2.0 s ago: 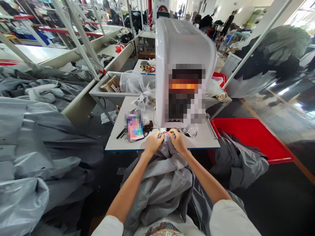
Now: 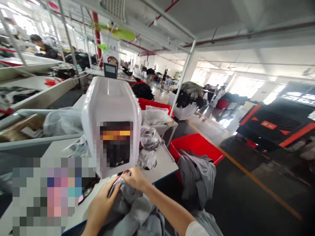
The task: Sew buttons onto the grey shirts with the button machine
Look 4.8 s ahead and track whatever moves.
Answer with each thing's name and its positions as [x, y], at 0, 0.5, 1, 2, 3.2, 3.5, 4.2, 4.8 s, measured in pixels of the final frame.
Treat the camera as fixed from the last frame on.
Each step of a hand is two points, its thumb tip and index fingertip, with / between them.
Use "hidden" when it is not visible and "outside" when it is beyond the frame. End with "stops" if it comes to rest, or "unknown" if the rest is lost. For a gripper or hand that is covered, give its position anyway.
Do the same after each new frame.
grey shirt: [135, 213] [134, 216] [136, 218] [137, 212] [137, 213] [138, 214] outside outside
right hand: [122, 177]/[120, 178] [125, 178]/[122, 177] [146, 161]/[144, 162] [149, 163]/[152, 164] [151, 163]/[154, 166] [151, 164]/[151, 166] [120, 180]/[120, 180] [118, 179]/[117, 179]

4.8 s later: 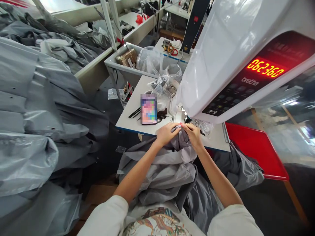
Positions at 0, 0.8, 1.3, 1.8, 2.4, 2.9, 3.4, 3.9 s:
right hand: [183, 125]/[180, 124] [189, 125]/[186, 126] [185, 124]/[185, 127] [185, 125]/[184, 126] [184, 127]/[180, 127] [181, 127]/[181, 125] stops

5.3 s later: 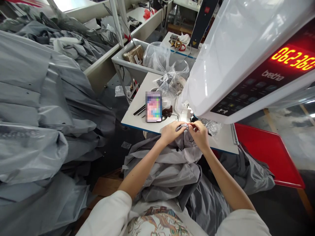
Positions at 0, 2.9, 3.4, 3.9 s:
grey shirt: [174, 170] hidden hidden [168, 167]
right hand: [189, 125]/[188, 126] [157, 119]/[147, 113] [159, 118]/[151, 112] [157, 120]/[148, 117]

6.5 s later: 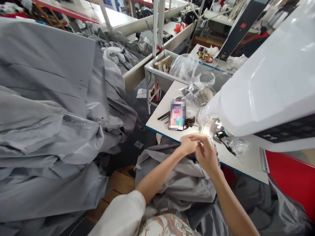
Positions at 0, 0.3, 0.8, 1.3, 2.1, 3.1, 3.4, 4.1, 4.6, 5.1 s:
grey shirt: hidden [190, 180] [196, 184] stops
right hand: [199, 144]/[192, 138] [253, 157]/[247, 152] [250, 142]/[244, 141] [228, 139]/[224, 137] [229, 138]/[227, 138] [219, 140]/[216, 140] [216, 140]/[214, 142] [216, 140]/[213, 141] [212, 140]/[212, 140] [219, 140]/[216, 139]

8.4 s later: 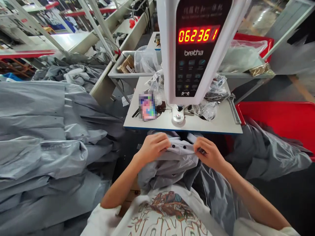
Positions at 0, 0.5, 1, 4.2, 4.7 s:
grey shirt: [175, 164] [178, 171] [188, 164] hidden hidden
left hand: [168, 143]/[167, 148] [161, 151]/[166, 154] [141, 151]/[146, 145] unknown
right hand: [195, 147]/[196, 152] [202, 160]/[203, 168] [246, 176]/[250, 187] [215, 85]/[214, 86] [180, 115]/[181, 115]

